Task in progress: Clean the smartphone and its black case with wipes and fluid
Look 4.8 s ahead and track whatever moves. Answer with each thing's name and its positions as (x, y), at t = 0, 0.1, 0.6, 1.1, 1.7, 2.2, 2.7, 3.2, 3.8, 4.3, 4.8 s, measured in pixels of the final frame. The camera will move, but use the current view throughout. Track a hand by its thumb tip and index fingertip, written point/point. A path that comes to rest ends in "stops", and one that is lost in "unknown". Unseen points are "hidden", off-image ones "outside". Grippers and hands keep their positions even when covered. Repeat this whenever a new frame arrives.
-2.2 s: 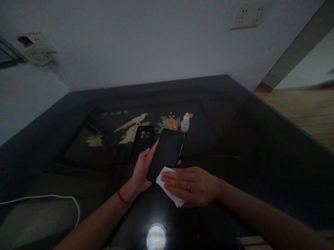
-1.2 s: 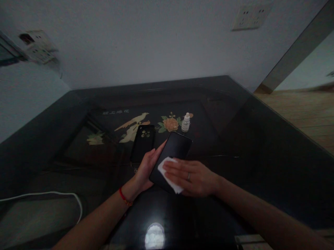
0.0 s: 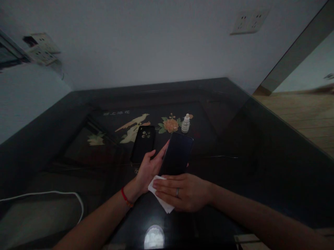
blue smartphone: (174, 161) (173, 160) (169, 157) (167, 157) (164, 156) (168, 158) (167, 165) (168, 165) (166, 165) (162, 165) (159, 164)
white wipe: (161, 194) (163, 186) (166, 185) (170, 175) (182, 153) (172, 166) (167, 187) (170, 198) (170, 203) (164, 209) (163, 202)
left hand: (157, 149)/(170, 143) (157, 150)/(169, 142) (156, 150)/(166, 139) (156, 151)/(165, 140) (155, 149)/(165, 142) (160, 151)/(172, 150) (166, 161)/(177, 168) (165, 160)/(176, 167) (162, 156)/(174, 154) (157, 151)/(173, 152) (153, 148)/(178, 151)
right hand: (167, 203)/(156, 194) (171, 198)/(159, 186) (175, 205)/(162, 185) (175, 195)/(165, 177) (190, 163)/(177, 155) (182, 183)/(167, 167) (178, 195)/(163, 184) (177, 198)/(162, 192) (175, 205)/(162, 199) (170, 212)/(154, 205) (171, 205)/(156, 196)

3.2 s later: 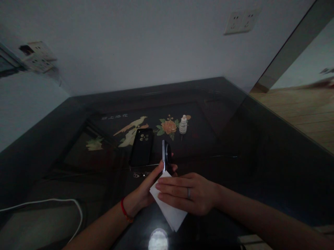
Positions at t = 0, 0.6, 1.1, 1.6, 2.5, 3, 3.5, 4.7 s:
blue smartphone: (166, 167) (164, 167) (160, 167) (157, 167) (153, 174) (153, 173) (155, 173) (166, 183)
white wipe: (169, 201) (168, 206) (162, 213) (161, 205) (180, 163) (172, 187) (186, 147) (175, 162)
left hand: (163, 162)/(174, 168) (160, 158)/(172, 156) (154, 153)/(171, 154) (150, 150)/(176, 153) (146, 154)/(168, 158) (149, 151)/(170, 153) (148, 153)/(175, 158) (159, 158)/(184, 188)
right hand: (175, 200)/(160, 195) (173, 209)/(161, 203) (169, 216)/(152, 209) (169, 208)/(154, 199) (187, 174)/(174, 157) (183, 192)/(166, 182) (192, 156)/(181, 143) (180, 171)/(169, 157)

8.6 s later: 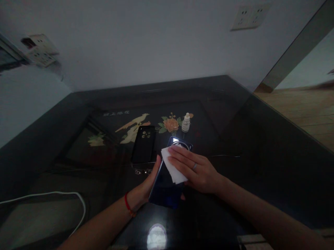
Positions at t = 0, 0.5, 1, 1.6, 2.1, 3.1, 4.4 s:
blue smartphone: (168, 178) (169, 167) (165, 165) (161, 164) (161, 164) (166, 160) (168, 176)
white wipe: (174, 165) (163, 210) (159, 192) (185, 161) (177, 172) (166, 177) (180, 156)
right hand: (179, 182)/(169, 160) (171, 210)/(156, 198) (166, 199)/(153, 184) (189, 185)/(178, 158) (182, 193)/(171, 170) (170, 197)/(161, 176) (184, 173)/(174, 152)

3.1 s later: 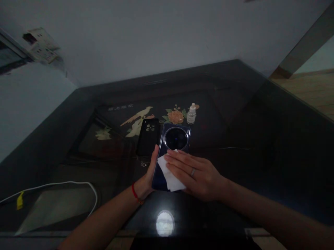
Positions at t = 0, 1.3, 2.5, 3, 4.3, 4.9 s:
blue smartphone: (171, 153) (174, 170) (173, 170) (165, 161) (162, 152) (159, 153)
white wipe: (172, 171) (185, 149) (176, 163) (206, 133) (196, 129) (197, 135)
left hand: (159, 144)/(180, 150) (164, 150)/(190, 164) (161, 150)/(180, 154) (151, 146)/(182, 150) (152, 139)/(174, 139) (152, 138)/(175, 139)
right hand: (176, 190)/(166, 169) (190, 167)/(179, 145) (186, 185)/(171, 158) (210, 149)/(198, 131) (199, 140)/(189, 128) (202, 142)/(192, 134)

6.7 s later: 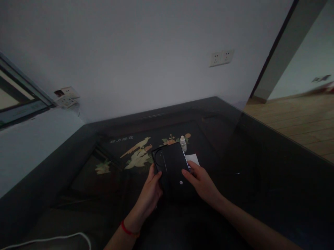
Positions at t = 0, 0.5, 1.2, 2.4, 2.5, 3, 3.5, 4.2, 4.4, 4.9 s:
blue smartphone: (177, 170) (176, 173) (174, 174) (166, 171) (166, 171) (165, 172) (176, 187) (178, 189) (177, 188) (169, 178)
black phone case: (160, 167) (163, 168) (173, 174) (165, 171) (165, 171) (164, 173) (176, 188) (178, 189) (177, 189) (169, 179)
left hand: (164, 172)/(159, 160) (167, 173)/(161, 162) (173, 178)/(164, 162) (166, 172)/(167, 168) (166, 172)/(167, 168) (166, 172)/(167, 166) (174, 184)/(174, 167) (178, 188)/(178, 171) (177, 187)/(176, 170) (168, 173)/(163, 162)
right hand: (181, 170)/(180, 171) (180, 173)/(180, 174) (182, 180)/(183, 178) (178, 186)/(179, 187) (178, 187)/(179, 187) (176, 185)/(182, 187) (188, 160)/(181, 159) (187, 164)/(184, 168) (186, 163)/(183, 165) (178, 179)/(178, 161)

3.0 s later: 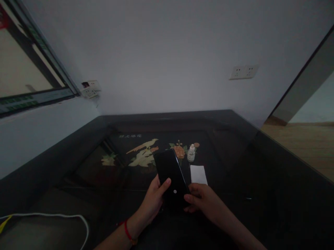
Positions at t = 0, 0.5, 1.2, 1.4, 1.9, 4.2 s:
blue smartphone: (171, 178) (182, 198) (183, 200) (183, 199) (174, 186) (175, 170)
black phone case: (171, 179) (182, 199) (183, 201) (182, 200) (174, 186) (175, 170)
left hand: (172, 178)/(173, 172) (179, 194)/(180, 174) (183, 200)/(184, 180) (182, 198)/(182, 178) (174, 180)/(168, 167) (173, 168)/(168, 161)
right hand: (181, 195)/(186, 198) (199, 172)/(190, 168) (196, 175)/(192, 178) (196, 174)/(191, 175) (183, 189)/(185, 170) (178, 174)/(181, 168)

